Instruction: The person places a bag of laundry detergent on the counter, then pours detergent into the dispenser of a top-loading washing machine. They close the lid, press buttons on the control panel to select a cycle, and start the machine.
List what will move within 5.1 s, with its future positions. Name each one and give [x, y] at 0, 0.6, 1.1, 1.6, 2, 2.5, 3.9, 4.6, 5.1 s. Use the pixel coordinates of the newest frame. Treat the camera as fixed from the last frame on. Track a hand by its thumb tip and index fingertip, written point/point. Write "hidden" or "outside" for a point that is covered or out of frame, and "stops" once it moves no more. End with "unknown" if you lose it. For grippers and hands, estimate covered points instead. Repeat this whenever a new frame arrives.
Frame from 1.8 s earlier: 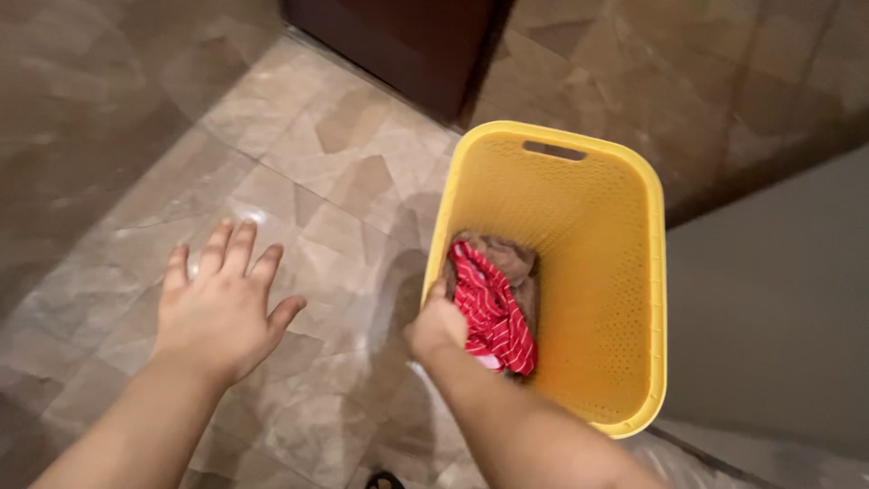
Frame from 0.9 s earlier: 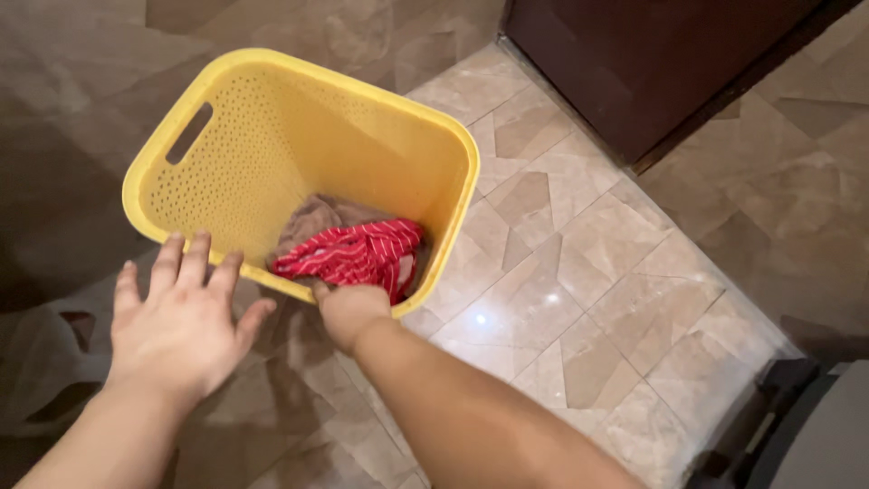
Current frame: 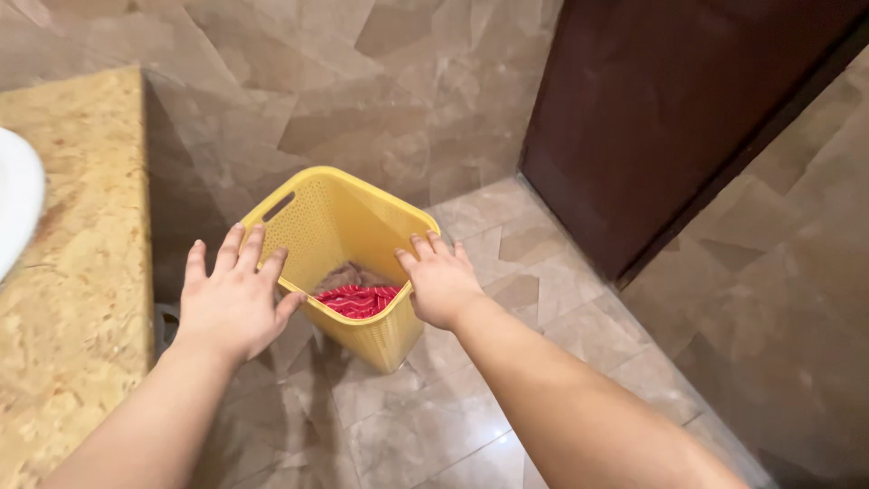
left hand: [299, 295]/[277, 246] [206, 354]/[165, 299] outside outside outside outside outside unknown
right hand: [419, 296]/[400, 249] [375, 305]/[342, 254] [221, 384]/[166, 336] outside outside outside outside unknown

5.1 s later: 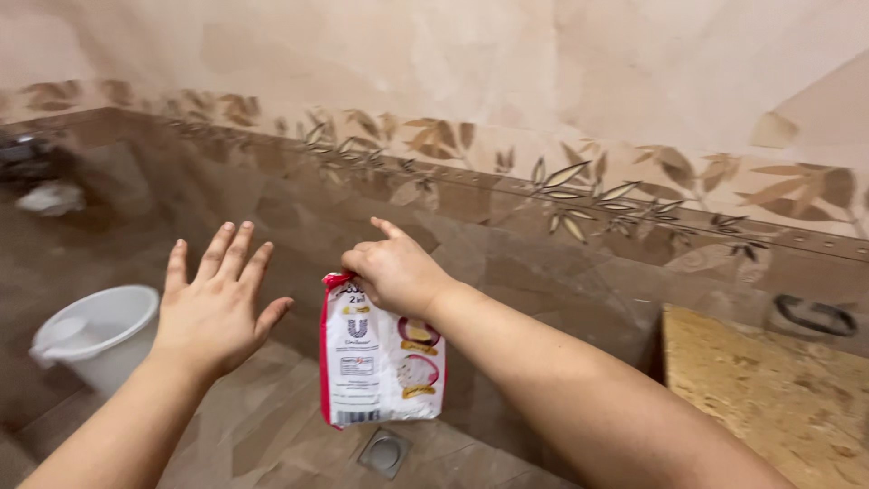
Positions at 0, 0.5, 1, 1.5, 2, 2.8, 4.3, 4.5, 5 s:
white and pink detergent bag: [383, 353] [151, 467] outside outside hidden hidden outside outside outside
left hand: [287, 301]/[264, 241] outside outside unknown
right hand: [363, 278]/[353, 276] [130, 370]/[117, 371] outside outside unknown

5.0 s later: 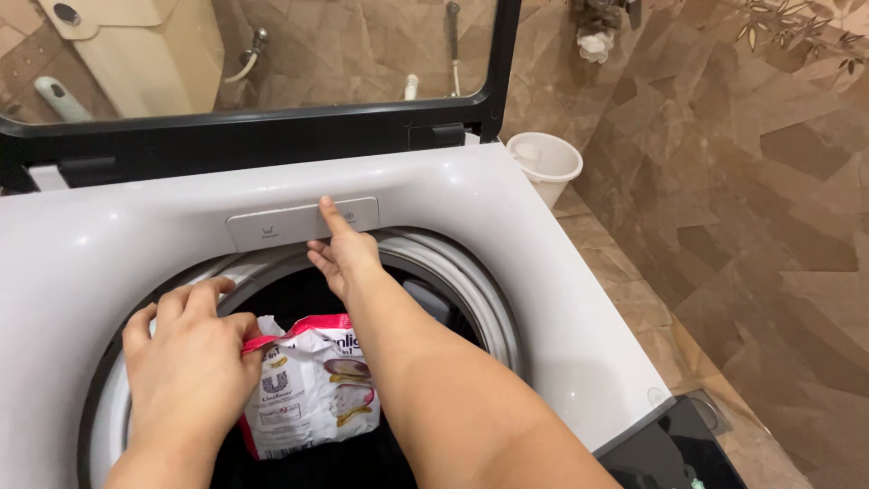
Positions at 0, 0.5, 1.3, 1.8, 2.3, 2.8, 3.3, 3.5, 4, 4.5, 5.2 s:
white and pink detergent bag: [312, 386] [304, 377] [335, 390] [332, 230] [385, 172] [359, 196] [365, 170] [349, 167] [340, 159] [342, 148] [336, 147]
washing machine detergent dispenser drawer: [303, 224] [305, 248] [290, 310] stops
left hand: [258, 352]/[255, 335] [252, 351]/[254, 330] [267, 312]/[265, 286] [265, 57]/[248, 26] outside [159, 175]/[158, 160] [209, 231]/[211, 182] [215, 238]/[208, 182] [216, 250]/[199, 186] [228, 245]/[203, 180] [229, 242]/[199, 175]
right hand: [324, 200]/[325, 219] [317, 235]/[319, 250] [334, 256]/[395, 227] [399, 218]/[444, 248] [426, 248]/[374, 223] [422, 231]/[441, 205] [415, 187]/[453, 154] [401, 185]/[448, 145] [398, 172]/[441, 137] [399, 164]/[445, 123] [393, 162]/[440, 117]

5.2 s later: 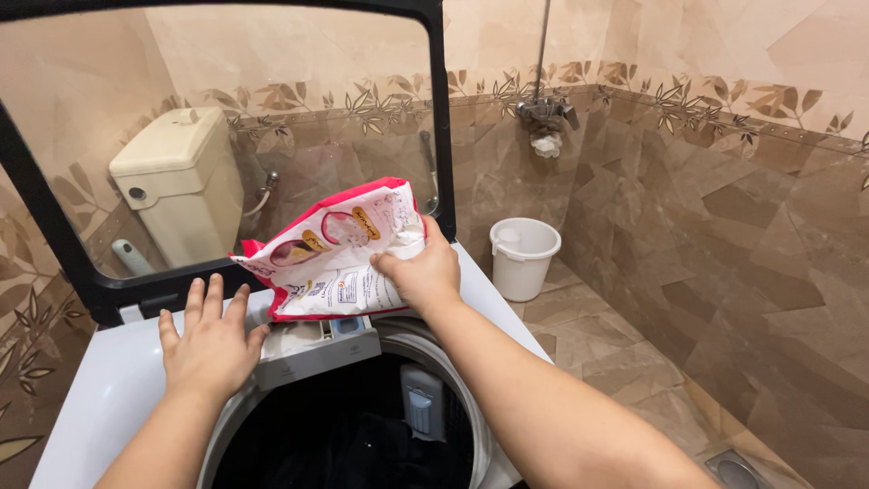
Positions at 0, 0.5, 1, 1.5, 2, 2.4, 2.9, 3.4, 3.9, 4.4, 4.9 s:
right hand: [374, 258]/[403, 225] [363, 260]/[393, 223] [364, 257]/[394, 223] [372, 254]/[404, 218] [368, 258]/[401, 221] [365, 263]/[396, 231] [363, 262]/[395, 230] [361, 264]/[393, 231] [356, 259]/[389, 226] [356, 261]/[389, 230] [371, 258]/[405, 226]

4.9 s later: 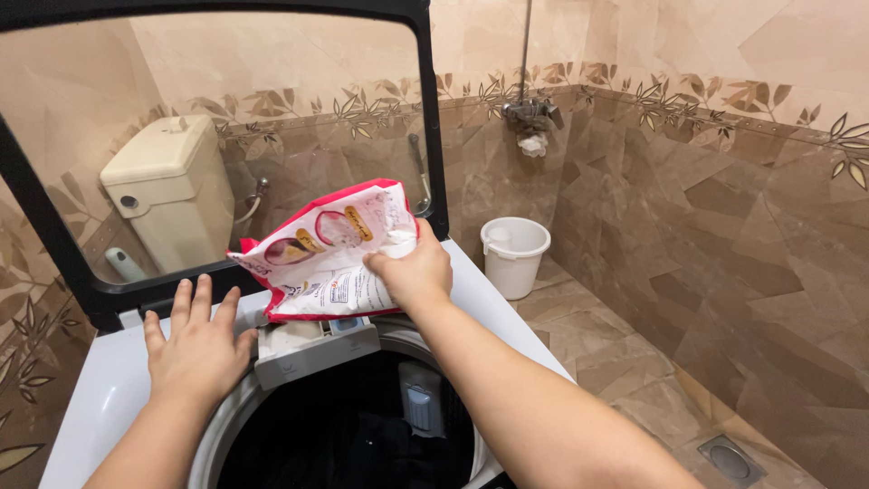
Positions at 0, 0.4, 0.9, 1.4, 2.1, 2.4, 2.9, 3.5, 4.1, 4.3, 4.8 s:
white and pink detergent bag: [331, 253] [367, 261] [368, 251] [371, 282] [387, 361] [411, 368] [399, 375] [593, 276] outside outside outside
washing machine detergent dispenser drawer: [316, 348] [316, 348] [316, 348] [316, 348] [316, 348] [325, 355] [312, 365] hidden hidden hidden hidden
left hand: [252, 335]/[233, 289] [271, 316]/[244, 277] [348, 269]/[307, 283] [358, 297]/[339, 280] [361, 365]/[362, 340] [330, 392]/[305, 391] [306, 392]/[281, 323] [434, 250]/[420, 181] [777, 272]/[774, 203] outside outside
right hand: [367, 258]/[399, 227] [404, 275]/[427, 258] [402, 285]/[405, 273] [395, 296]/[407, 312] [402, 296]/[410, 281] [410, 315]/[405, 306] [399, 311]/[397, 297] [607, 179]/[605, 165] outside outside outside

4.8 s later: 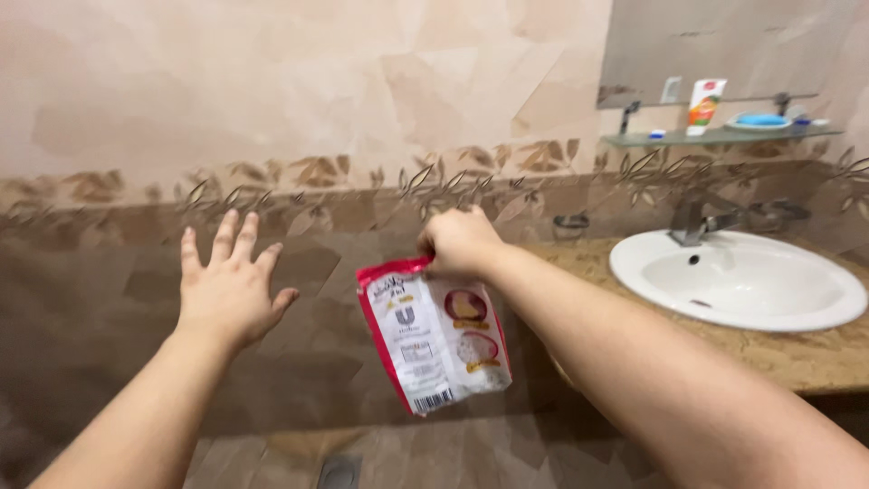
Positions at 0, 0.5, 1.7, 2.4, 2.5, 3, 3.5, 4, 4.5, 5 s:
white and pink detergent bag: [434, 334] [503, 269] [566, 230] [561, 214] [559, 212] [548, 210] stops
left hand: [292, 295]/[273, 244] [386, 238]/[376, 192] [489, 214]/[486, 181] [486, 220]/[481, 188] [482, 222]/[477, 191] [419, 243]/[409, 211] [325, 297]/[304, 263] [241, 374]/[206, 334] outside outside
right hand: [430, 279]/[430, 267] [516, 220]/[513, 216] [575, 186]/[570, 185] [579, 180]/[574, 167] [570, 180]/[566, 162] [507, 218]/[508, 185] [453, 277]/[450, 230] [416, 326]/[399, 276] [393, 372]/[361, 320] [370, 441]/[320, 383]

